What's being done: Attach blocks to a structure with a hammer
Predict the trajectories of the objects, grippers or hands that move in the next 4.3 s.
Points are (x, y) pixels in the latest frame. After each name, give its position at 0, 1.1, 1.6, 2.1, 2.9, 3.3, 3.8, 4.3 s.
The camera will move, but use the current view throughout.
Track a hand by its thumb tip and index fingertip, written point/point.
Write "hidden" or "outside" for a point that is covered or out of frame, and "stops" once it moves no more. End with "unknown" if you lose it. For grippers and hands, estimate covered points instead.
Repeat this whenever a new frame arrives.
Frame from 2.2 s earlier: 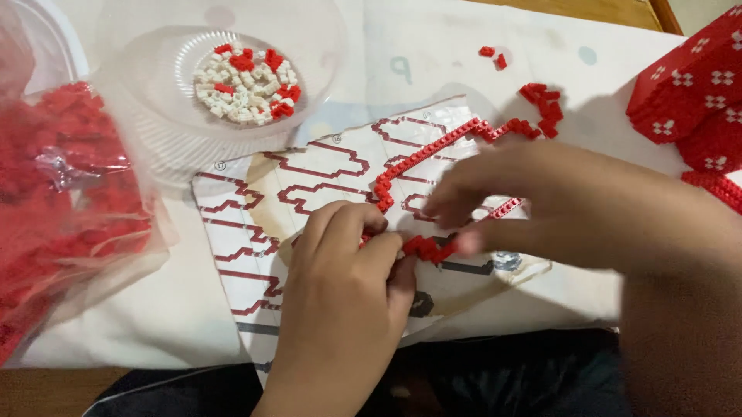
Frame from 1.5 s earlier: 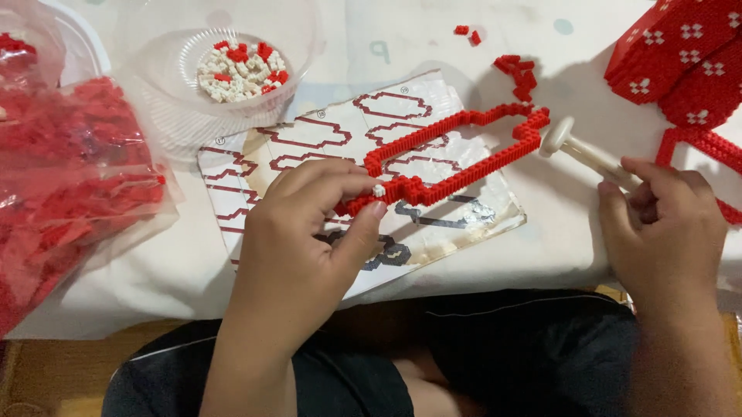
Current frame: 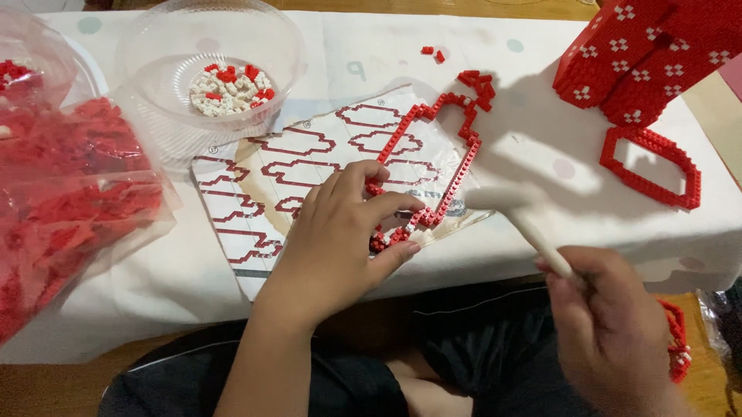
red block outline frame: (427, 171) (427, 172) (414, 176) (467, 195) (478, 143) (511, 187) (516, 218) (376, 133)
small white hammer: (533, 234) (570, 186) (544, 172) (541, 177) (535, 189) stops
left hand: (415, 247)/(415, 210) (405, 237)/(409, 199) (329, 204)/(336, 187) (380, 232)/(391, 206) (392, 248)/(340, 178) (454, 272)/(393, 206) (475, 291)/(441, 283) (336, 258)/(316, 239)
right hand: (565, 279)/(547, 264) (587, 246)/(562, 236) (568, 196)/(583, 182) (479, 208)/(478, 206) (477, 266)/(443, 235) (473, 262)/(456, 249) (496, 301)/(473, 278) (499, 287)/(469, 268)

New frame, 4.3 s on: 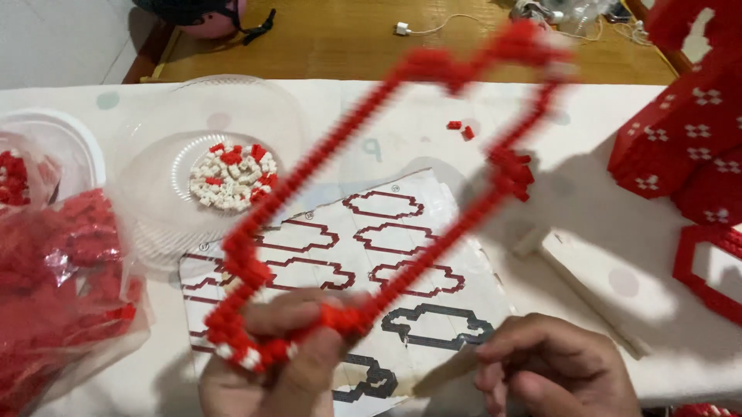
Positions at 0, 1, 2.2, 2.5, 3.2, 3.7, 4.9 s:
red block outline frame: (388, 203) (307, 213) (307, 170) (314, 164) (319, 133) (293, 159) (325, 178)
printed instruction sheet: (348, 290) (348, 290) (348, 290) (348, 290) (348, 290) (364, 278) (353, 286)
left hand: (337, 334)/(319, 310) (281, 296)/(271, 297) (281, 272)/(271, 265) (284, 271)/(279, 262) (284, 266)/(280, 248) (265, 270)/(251, 257) (301, 267)/(293, 266)
right hand: (515, 383)/(484, 351) (406, 289)/(454, 270) (513, 235)/(519, 245) (519, 218)/(521, 220) (410, 128)/(391, 126) (386, 237)/(389, 225) (442, 310)/(377, 271)

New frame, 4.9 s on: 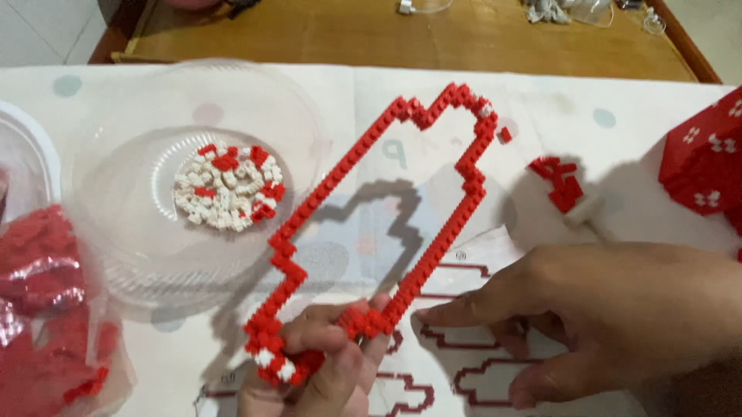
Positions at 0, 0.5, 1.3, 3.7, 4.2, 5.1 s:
red block outline frame: (373, 229) (374, 217) (363, 218) (391, 203) (397, 205) (411, 228)
printed instruction sheet: (406, 359) (411, 358) (424, 360) stops
small red block: hidden hidden hidden hidden (464, 199) (447, 242)
left hand: (350, 350)/(339, 345) (350, 340)/(334, 340) (333, 339)/(312, 330) (345, 316)/(348, 279) (311, 317)/(318, 257) (376, 309)/(372, 277)
right hand: (517, 394)/(423, 327) (522, 399)/(419, 309) (540, 121)/(556, 150) unknown

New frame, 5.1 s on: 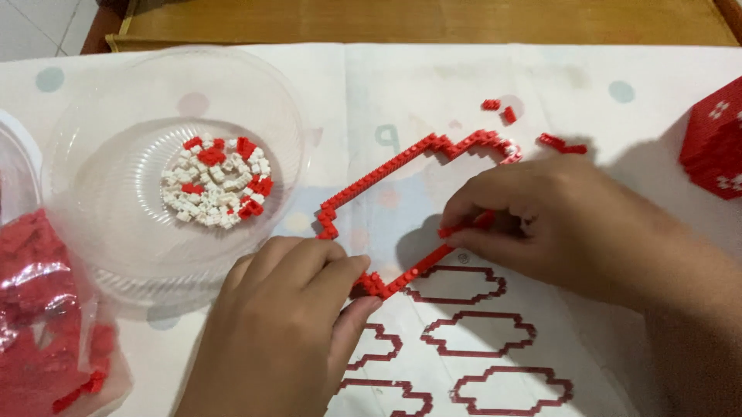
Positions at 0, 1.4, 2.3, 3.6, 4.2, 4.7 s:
small red block: (446, 232) (402, 256) (390, 289) (384, 283) (384, 284) (379, 280)
left hand: (369, 305)/(364, 272) (378, 300)/(377, 275) (371, 292)/(368, 282) (355, 305)/(364, 287) (353, 293)/(362, 292) (353, 290)/(372, 288)
right hand: (456, 242)/(451, 235) (417, 262)/(404, 252) (409, 293)/(414, 293) (404, 292)/(405, 289) (401, 290)/(406, 288) (398, 292)/(392, 285)

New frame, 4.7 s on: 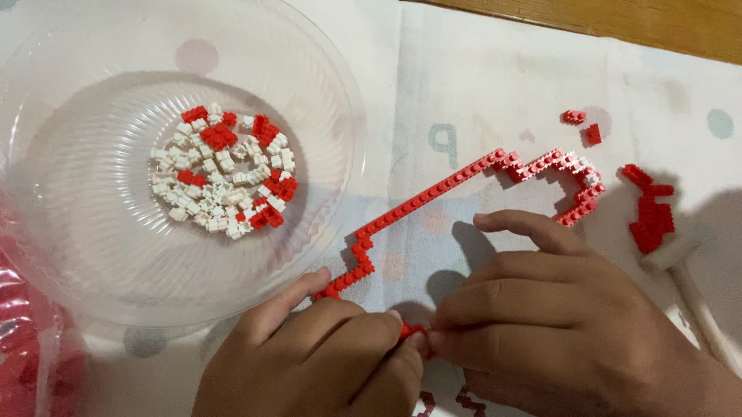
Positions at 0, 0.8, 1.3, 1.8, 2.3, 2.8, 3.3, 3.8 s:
red block outline frame: (450, 253) (451, 254) (449, 250) (449, 244) (451, 246) (445, 227) stops
left hand: (388, 349)/(415, 352) (387, 348)/(402, 349) (394, 347)/(404, 345) (398, 337)/(407, 343) (401, 325)/(388, 364) (401, 323)/(412, 298) (407, 325)/(422, 300) (404, 313)/(420, 305)
right hand: (447, 361)/(439, 348) (462, 361)/(470, 366) (448, 346)/(469, 362) (451, 352)/(448, 334) (443, 336)/(450, 334) (485, 272)/(479, 273) (483, 273)/(469, 257) (465, 281)/(448, 270)

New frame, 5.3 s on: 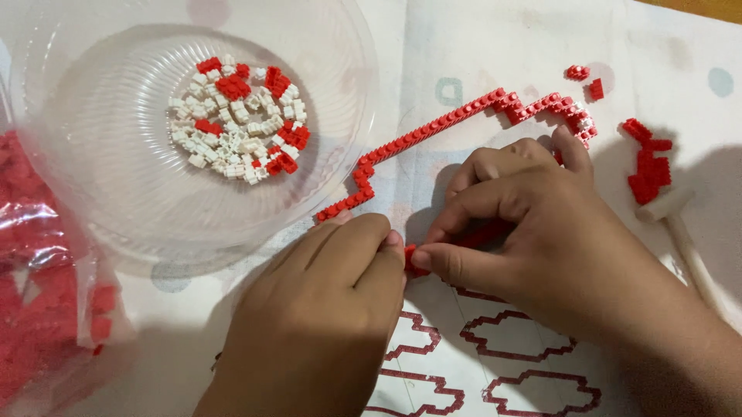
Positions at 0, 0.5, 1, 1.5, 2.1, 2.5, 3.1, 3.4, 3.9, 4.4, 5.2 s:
red block outline frame: (446, 185) (447, 188) (445, 189) (445, 190) (469, 196) (496, 181) (490, 170) (493, 170) (487, 170) (484, 171) (485, 183)
small red block: (413, 259) (413, 261) (431, 263) hidden hidden hidden hidden hidden hidden hidden hidden
left hand: (381, 231)/(361, 294) (383, 239)/(363, 293) (390, 259)/(380, 272) (395, 270)/(389, 268) (423, 279)/(440, 273) (435, 295)/(460, 282) (467, 277)/(477, 266) (474, 267)/(479, 259) (427, 262)/(459, 252) (415, 257)/(453, 248) (441, 265)/(421, 280)
right hand: (416, 262)/(432, 262) (416, 259)/(429, 262) (431, 275)/(433, 270) (449, 271)/(447, 237) (480, 275)/(476, 259) (511, 255)/(509, 259) (491, 258)/(498, 263) (489, 260)/(500, 262) (471, 249)/(474, 253) (459, 238)/(469, 257) (675, 63)/(671, 64)

